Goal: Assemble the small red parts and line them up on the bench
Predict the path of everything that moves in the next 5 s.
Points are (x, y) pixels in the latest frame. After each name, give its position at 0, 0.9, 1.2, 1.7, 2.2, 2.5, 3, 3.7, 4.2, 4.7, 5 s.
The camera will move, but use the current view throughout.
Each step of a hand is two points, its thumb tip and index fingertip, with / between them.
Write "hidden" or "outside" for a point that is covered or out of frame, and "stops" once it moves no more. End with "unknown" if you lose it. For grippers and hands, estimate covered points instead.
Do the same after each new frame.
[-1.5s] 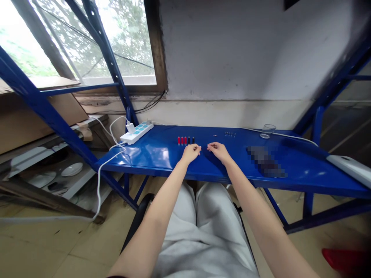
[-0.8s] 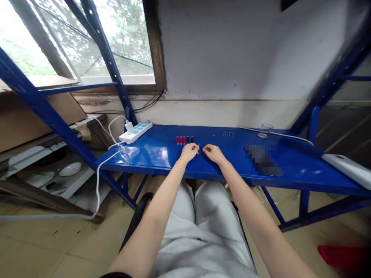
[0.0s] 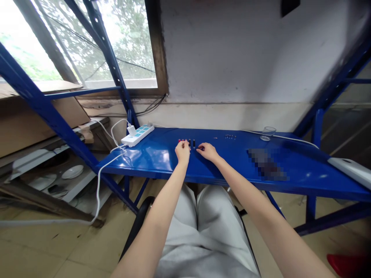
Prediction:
small black tube part: (194, 144) (197, 143) (201, 144) (204, 146) (204, 147) (203, 148) (200, 147) (197, 145) (195, 144) (199, 148) (199, 150)
left hand: (186, 141)/(189, 145) (198, 145)/(197, 141) (200, 147)/(200, 146) (202, 146)/(202, 146) (201, 147)/(202, 147) (200, 145)/(200, 150) (197, 142)/(198, 153) (194, 141)/(196, 147) (192, 140)/(194, 148) (197, 142)/(198, 147) (199, 145)/(200, 149)
right hand: (198, 150)/(198, 148) (201, 145)/(200, 145) (207, 146)/(204, 144) (210, 144)/(208, 151) (209, 144)/(209, 152) (208, 144)/(208, 153) (208, 145)/(208, 153) (207, 146)/(206, 149) (211, 143)/(210, 148) (202, 150)/(203, 150) (202, 150)/(203, 151)

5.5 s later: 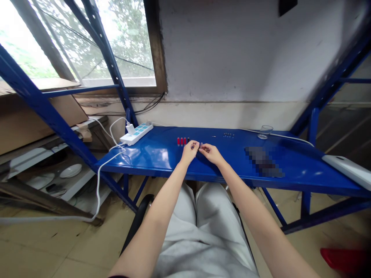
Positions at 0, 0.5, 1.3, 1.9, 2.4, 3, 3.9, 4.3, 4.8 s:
small black tube part: (201, 146) (209, 137) stops
small black tube part: (188, 140) (188, 140) (188, 140) (188, 140) (188, 140) (188, 141) (193, 137) (205, 138) (200, 143)
small translucent insert: (201, 144) hidden hidden (214, 137) (214, 136) (214, 136) (214, 136) hidden hidden
right hand: (199, 150)/(200, 150) (208, 140)/(210, 141) (209, 141)/(211, 141) (212, 142)/(212, 141) (211, 144)/(211, 142) (187, 147)/(188, 141) (192, 142)/(191, 138) (206, 141)/(204, 136) (205, 145)/(199, 141)

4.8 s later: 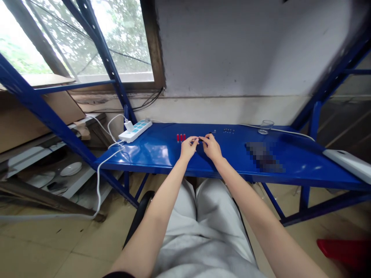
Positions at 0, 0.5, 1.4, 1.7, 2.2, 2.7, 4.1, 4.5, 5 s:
right hand: (205, 142)/(199, 137) (208, 137)/(205, 140) (207, 137)/(205, 142) (207, 137)/(205, 142) (208, 137)/(205, 144) (206, 137)/(204, 146) (203, 139)/(201, 143) (204, 139)/(202, 141) (205, 138)/(204, 144)

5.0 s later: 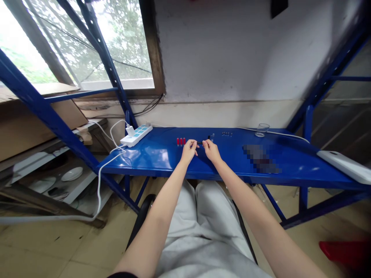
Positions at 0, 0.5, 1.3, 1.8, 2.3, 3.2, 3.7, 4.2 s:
small black tube part: (199, 144) (198, 144) (199, 142) (199, 143) (200, 143) (198, 143) (193, 140) (198, 145)

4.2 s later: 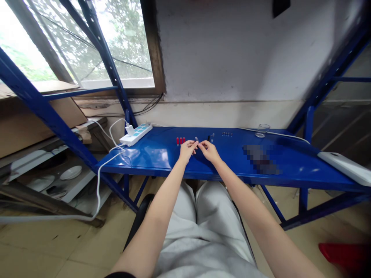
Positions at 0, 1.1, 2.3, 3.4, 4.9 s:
small black tube part: (197, 145) (205, 144) (208, 139) stops
small translucent insert: (197, 140) hidden hidden (213, 138) hidden
left hand: (198, 142)/(197, 144) (196, 143)/(197, 144) (197, 145)/(198, 146) (196, 145)/(198, 147) (186, 139)/(186, 137)
right hand: (200, 144)/(200, 146) (204, 146)/(205, 147) (209, 141)/(209, 142) (212, 143)/(213, 144) (211, 143)/(208, 143)

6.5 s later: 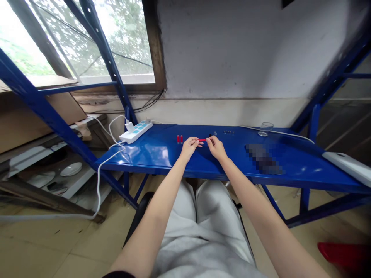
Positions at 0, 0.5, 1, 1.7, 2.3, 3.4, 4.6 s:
small red tube part: (202, 141) (200, 140) (201, 141) (194, 138) (199, 145) (214, 141) (211, 141)
small translucent insert: hidden hidden hidden (203, 138) (200, 141) hidden (216, 141)
left hand: (199, 140)/(199, 140) (197, 139)/(197, 141) (198, 141)/(198, 141) (191, 137)/(192, 139) (199, 141)/(199, 143) (196, 141)/(198, 143) (196, 143)/(198, 144)
right hand: (207, 140)/(207, 143) (206, 140)/(207, 137) (207, 140)/(208, 146) (209, 138)/(208, 144) (201, 146)/(203, 147) (213, 144)/(214, 146) (215, 144)/(215, 144)

